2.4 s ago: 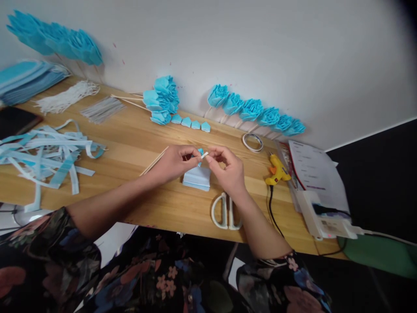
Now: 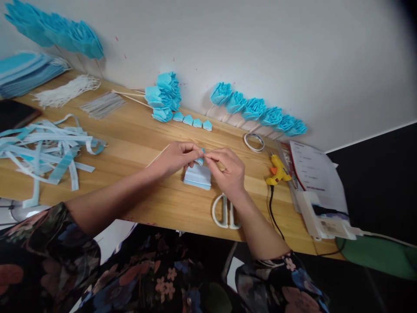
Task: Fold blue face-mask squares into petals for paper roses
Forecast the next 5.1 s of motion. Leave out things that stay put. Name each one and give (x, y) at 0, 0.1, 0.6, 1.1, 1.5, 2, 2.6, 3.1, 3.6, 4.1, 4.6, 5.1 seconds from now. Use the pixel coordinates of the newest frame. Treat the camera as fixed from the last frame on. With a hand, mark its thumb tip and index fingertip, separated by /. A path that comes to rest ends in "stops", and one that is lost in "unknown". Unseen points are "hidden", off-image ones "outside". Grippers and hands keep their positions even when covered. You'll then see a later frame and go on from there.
folded blue mask petal: (201, 158) (201, 156) (202, 153) (203, 154) (202, 154) (200, 151) (197, 149) (197, 150) (200, 150) (202, 152) stops
left hand: (204, 152)/(201, 159) (205, 152)/(200, 158) (203, 152)/(201, 158) (204, 153)/(202, 157) (202, 152)/(200, 157) (203, 155)/(203, 160) (199, 154)/(200, 156) (199, 156)/(198, 158) (196, 156)/(196, 162) (200, 158)/(199, 164) stops

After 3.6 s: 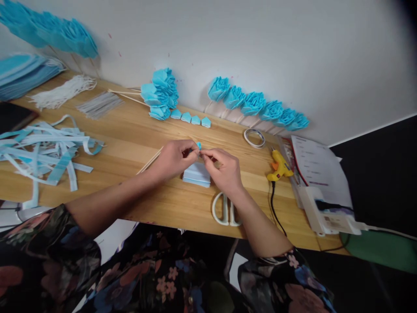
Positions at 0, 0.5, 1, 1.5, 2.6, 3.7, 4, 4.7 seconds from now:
folded blue mask petal: (198, 147) (200, 149) (200, 150) (200, 151) (199, 152) (198, 150) (197, 152) (198, 155)
left hand: (195, 153)/(195, 159) (198, 155)/(197, 161) (198, 156)/(197, 162) (198, 157)/(197, 163) (198, 157)/(196, 164) (200, 156)/(205, 156) (200, 155)/(203, 158) (197, 149)/(198, 157)
right hand: (205, 156)/(196, 155) (204, 155)/(199, 158) (204, 156)/(199, 159) (205, 157)/(200, 160) (205, 158)/(200, 161) (208, 156)/(203, 160) (207, 155)/(203, 160) (210, 152)/(204, 153)

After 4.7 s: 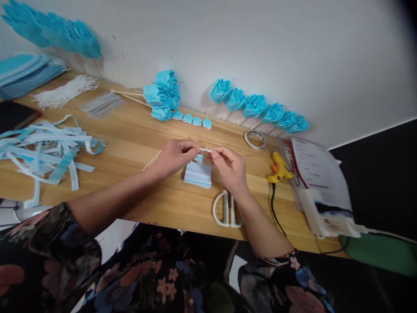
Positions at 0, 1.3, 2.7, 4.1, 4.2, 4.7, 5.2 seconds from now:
folded blue mask petal: (199, 156) (209, 155) (209, 153) (201, 151) stops
left hand: (199, 150)/(199, 158) (207, 154)/(211, 157) (132, 150)/(136, 130) (204, 148)/(202, 155) stops
right hand: (211, 153)/(205, 155) (216, 148)/(216, 149) (219, 147)/(218, 148) (218, 152)/(209, 149) (218, 152)/(209, 150) (218, 152)/(210, 151) (214, 153)/(208, 152)

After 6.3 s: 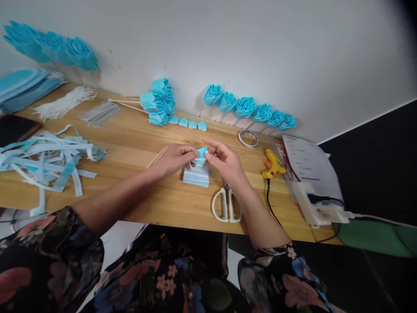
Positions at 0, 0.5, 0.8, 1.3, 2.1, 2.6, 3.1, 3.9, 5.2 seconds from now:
folded blue mask petal: (201, 156) (198, 155) (199, 155) (199, 157) (204, 155) (204, 149) (203, 151) (203, 149) (200, 162)
left hand: (202, 153)/(195, 163) (202, 161)/(197, 163) (201, 161)/(196, 163) (202, 164)/(196, 166) (200, 159)/(195, 164) (203, 154)/(196, 160) (201, 155)/(195, 156) (199, 152)/(194, 155) (198, 158)/(196, 159)
right hand: (205, 154)/(202, 143) (203, 156)/(200, 143) (209, 148)/(203, 142) (207, 150)/(201, 145) (211, 148)/(209, 140) (206, 151)/(207, 156) (204, 153)/(207, 159) (205, 153)/(203, 155) (201, 159)/(202, 161)

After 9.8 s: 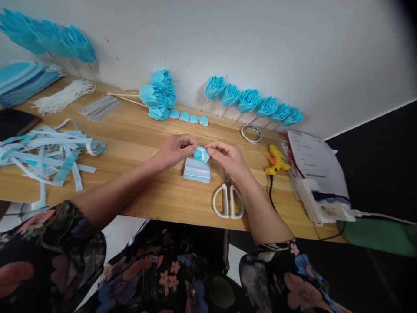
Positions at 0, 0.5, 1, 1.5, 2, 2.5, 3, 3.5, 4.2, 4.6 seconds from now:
folded blue mask petal: (201, 155) (198, 157) (197, 148) (198, 149) (222, 129) (218, 122) (224, 119) (213, 120) stops
left hand: (198, 148)/(195, 151) (202, 149)/(197, 152) (199, 139)/(193, 143) (199, 139)/(194, 146) (195, 135)/(197, 140) (194, 135)/(197, 140) (195, 136)/(198, 142) (195, 138)/(198, 142) stops
right hand: (206, 150)/(203, 151) (206, 148)/(204, 154) (205, 150)/(202, 152) (205, 152)/(205, 156) (226, 133)/(227, 138) (218, 119)/(218, 123) (226, 122)/(226, 124) (216, 123)/(216, 125) (224, 127)/(226, 125) (215, 128)/(218, 116)

